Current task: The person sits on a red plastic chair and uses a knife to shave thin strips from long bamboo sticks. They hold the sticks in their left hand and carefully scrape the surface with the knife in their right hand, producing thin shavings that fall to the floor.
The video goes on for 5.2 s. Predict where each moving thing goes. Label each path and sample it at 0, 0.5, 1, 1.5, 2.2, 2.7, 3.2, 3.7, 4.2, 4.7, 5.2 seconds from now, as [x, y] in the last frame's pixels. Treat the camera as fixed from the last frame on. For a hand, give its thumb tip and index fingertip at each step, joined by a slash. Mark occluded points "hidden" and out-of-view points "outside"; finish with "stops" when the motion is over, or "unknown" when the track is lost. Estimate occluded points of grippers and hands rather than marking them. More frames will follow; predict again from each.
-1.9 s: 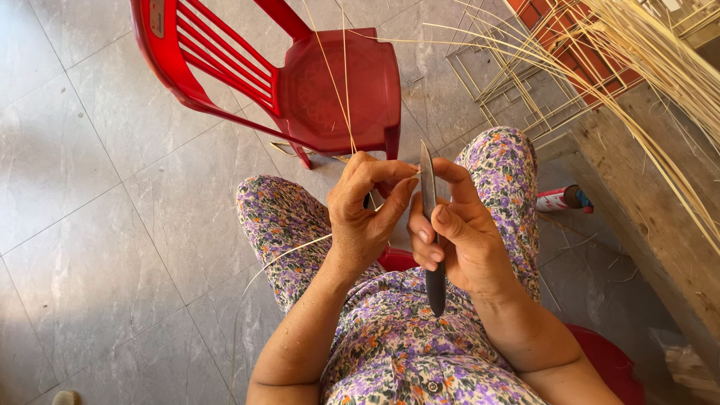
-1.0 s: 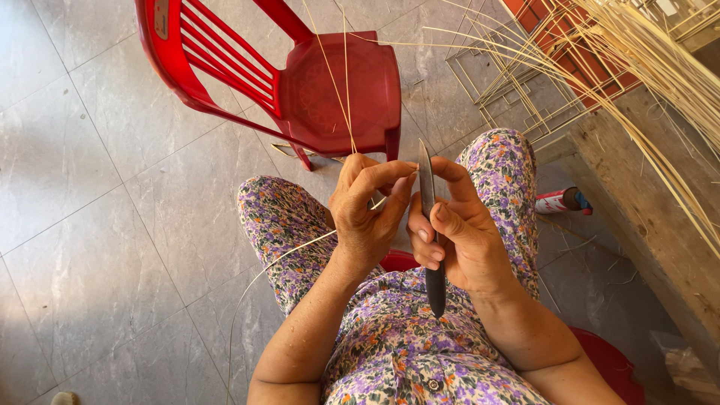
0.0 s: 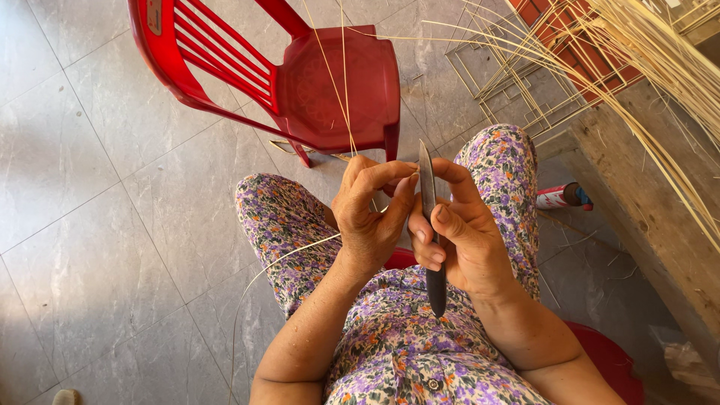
black-handled knife: [432, 225] [430, 225] [428, 224] [430, 224] [429, 224] [430, 224] [429, 222] [429, 218] [432, 215] [433, 216] [430, 210]
long thin bamboo strip: [335, 236] [334, 236] [335, 232] [333, 234] [333, 230] [332, 227] [332, 226] [332, 224] [327, 236] [320, 242] [324, 237]
left hand: [414, 177]/[406, 167] [410, 174]/[403, 166] [409, 174]/[404, 167] [410, 171]/[402, 163] [407, 173]/[404, 164] [409, 171]/[404, 164] [406, 174]/[404, 165] [406, 168]/[405, 160] [407, 171]/[404, 158] [398, 158]/[391, 156] [387, 147]/[386, 149]
right hand: [445, 211]/[432, 164] [442, 210]/[430, 165] [441, 209]/[432, 164] [443, 210]/[430, 163] [441, 211]/[431, 163] [444, 210]/[433, 163] [440, 207]/[432, 162] [440, 196]/[431, 154] [445, 183]/[421, 153] [441, 182]/[417, 156] [441, 179]/[425, 143]

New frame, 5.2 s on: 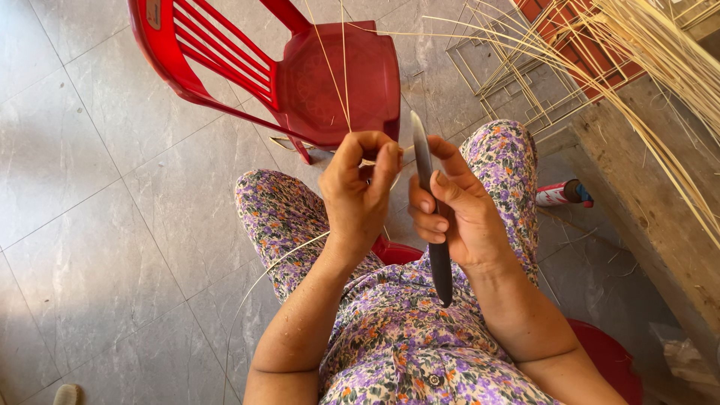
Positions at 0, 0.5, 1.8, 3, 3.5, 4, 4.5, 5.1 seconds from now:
black-handled knife: [431, 208] [438, 202] [570, 183] [440, 194] [460, 205] [465, 211] [458, 213] [456, 216]
long thin bamboo strip: [325, 234] [324, 234] [186, 188] [343, 125] [431, 190] [431, 187] [433, 195] [428, 196]
left hand: [389, 145]/[388, 146] [376, 133]/[381, 134] [155, 188]/[163, 170] [352, 135]/[352, 116] [432, 194]/[438, 164] [435, 182]/[435, 153] [436, 183]/[436, 154] [424, 170]/[431, 148]
right hand: [442, 176]/[426, 141] [454, 171]/[441, 131] [618, 131]/[639, 111] [433, 183]/[427, 177] [459, 200]/[446, 138] [475, 200]/[456, 147] [465, 205]/[447, 153] [459, 209]/[443, 158]

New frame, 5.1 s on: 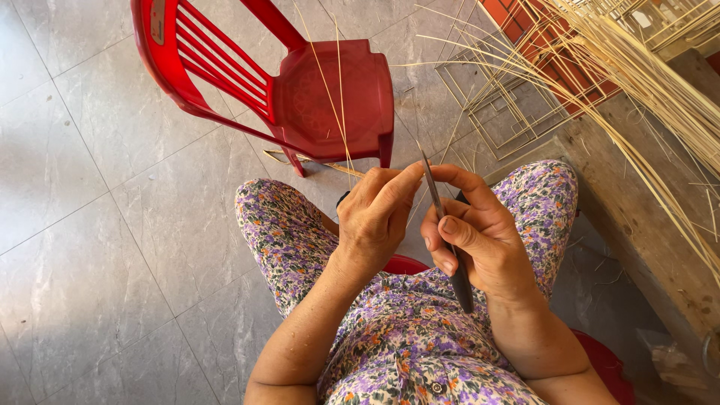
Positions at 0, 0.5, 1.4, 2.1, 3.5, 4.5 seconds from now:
black-handled knife: [446, 227] [436, 224] [452, 226] [444, 222] [425, 219] [419, 234]
long thin bamboo strip: [419, 208] [419, 215] [426, 180] [424, 180] [395, 168] [406, 197]
left hand: [414, 183]/[420, 162] [420, 182]/[425, 162] [425, 181]/[421, 170] [419, 181]/[417, 172] [391, 175]/[388, 171] [395, 264]/[411, 250]
right hand: [449, 220]/[432, 171] [434, 218]/[434, 170] [469, 203]/[434, 174] [457, 204]/[437, 169] [417, 209]/[409, 166] [419, 228]/[398, 189]

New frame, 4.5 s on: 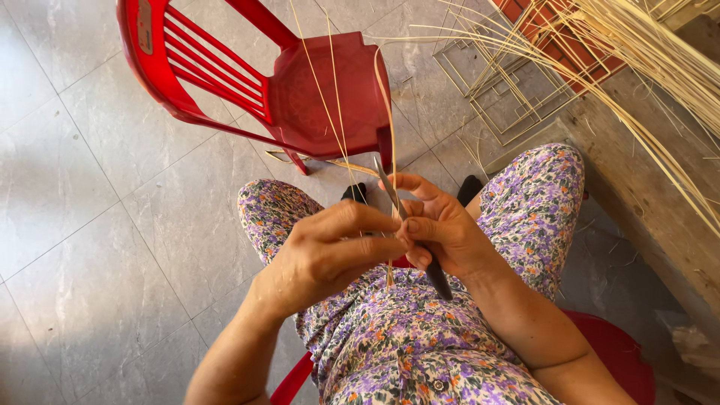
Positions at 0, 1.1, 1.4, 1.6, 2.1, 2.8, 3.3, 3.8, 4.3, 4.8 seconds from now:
black-handled knife: [411, 227] [385, 221] [403, 198] [389, 214] [391, 210] [374, 223] [412, 185] [411, 198] [614, 203] [647, 249]
long thin bamboo strip: [394, 191] [370, 205] [375, 216] [372, 203] [370, 208] [357, 216] [375, 208] [385, 194] [338, 177] [215, 137]
fine split bamboo sliver: hidden hidden hidden hidden hidden hidden hidden hidden [699, 166] [679, 239]
left hand: [385, 260]/[400, 245] [353, 235]/[366, 256] [343, 279]/[351, 301] [329, 256]/[351, 255] [346, 258]/[359, 273] [344, 243]/[359, 258] [336, 276]/[351, 286] [379, 220]/[389, 217] [326, 209]/[335, 193] [224, 175]/[231, 150]
right hand: [409, 221]/[388, 183] [377, 223]/[369, 190] [395, 193]/[388, 165] [379, 214]/[373, 185] [380, 207]/[375, 180] [362, 233]/[356, 205] [403, 181]/[399, 152] [388, 197]/[390, 196] [652, 159]/[647, 164] [709, 222]/[706, 222]

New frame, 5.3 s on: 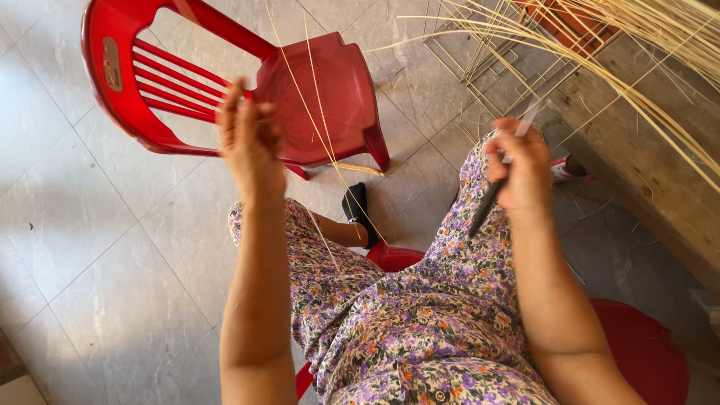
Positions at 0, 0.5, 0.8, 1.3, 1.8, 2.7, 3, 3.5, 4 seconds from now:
black-handled knife: [503, 172] [423, 171] [415, 198] [408, 190] [564, 143] outside [704, 174] hidden hidden
long thin bamboo strip: [238, 96] [329, 133] [330, 155] [332, 165] [332, 147] [333, 154] [334, 152] [334, 140] [334, 140]
fine split bamboo sliver: [585, 124] [554, 137] [559, 136] [559, 140] [644, 85] outside outside stops
long pale bamboo stick: hidden hidden hidden hidden hidden [706, 162] [706, 162] [704, 160] outside
left hand: [245, 100]/[240, 79] [342, 141]/[339, 132] [352, 182]/[350, 178] [353, 194]/[345, 193] [362, 191]/[336, 173] [353, 187]/[346, 172] [354, 186]/[348, 173] [350, 187]/[347, 176] [367, 182]/[363, 172]
right hand: [505, 135]/[502, 127] [408, 155]/[399, 153] [398, 173]/[387, 173] [395, 183]/[390, 182] [567, 111]/[563, 101] outside [679, 167]/[684, 167] [689, 175]/[692, 177] outside

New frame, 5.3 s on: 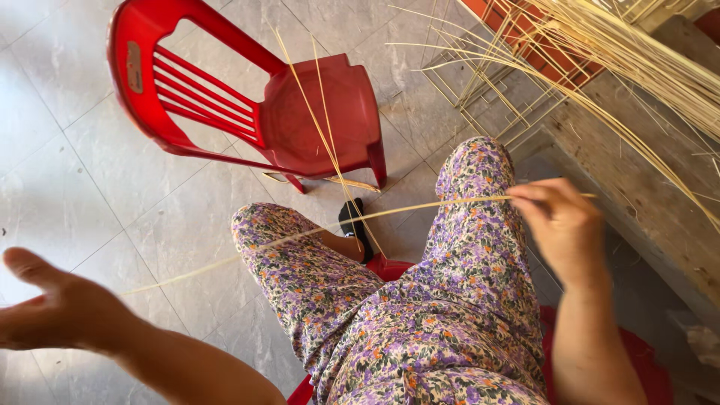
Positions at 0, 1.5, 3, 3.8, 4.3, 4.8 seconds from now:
black-handled knife: hidden [488, 219] [470, 253] [466, 252] [483, 242] [478, 235]
long pale bamboo stick: [416, 207] [334, 293] [330, 287] [347, 272] [326, 284] [320, 282]
left hand: [33, 261]/outside [441, 218]/[446, 176] [437, 219]/[442, 186] [433, 213]/[448, 184] [429, 214]/[437, 195] [420, 214]/[429, 194]
right hand: [515, 200]/[516, 191] [520, 204]/[463, 152] [477, 229]/[451, 191] [471, 220]/[452, 192] [494, 210]/[477, 174] [486, 195]/[468, 165]

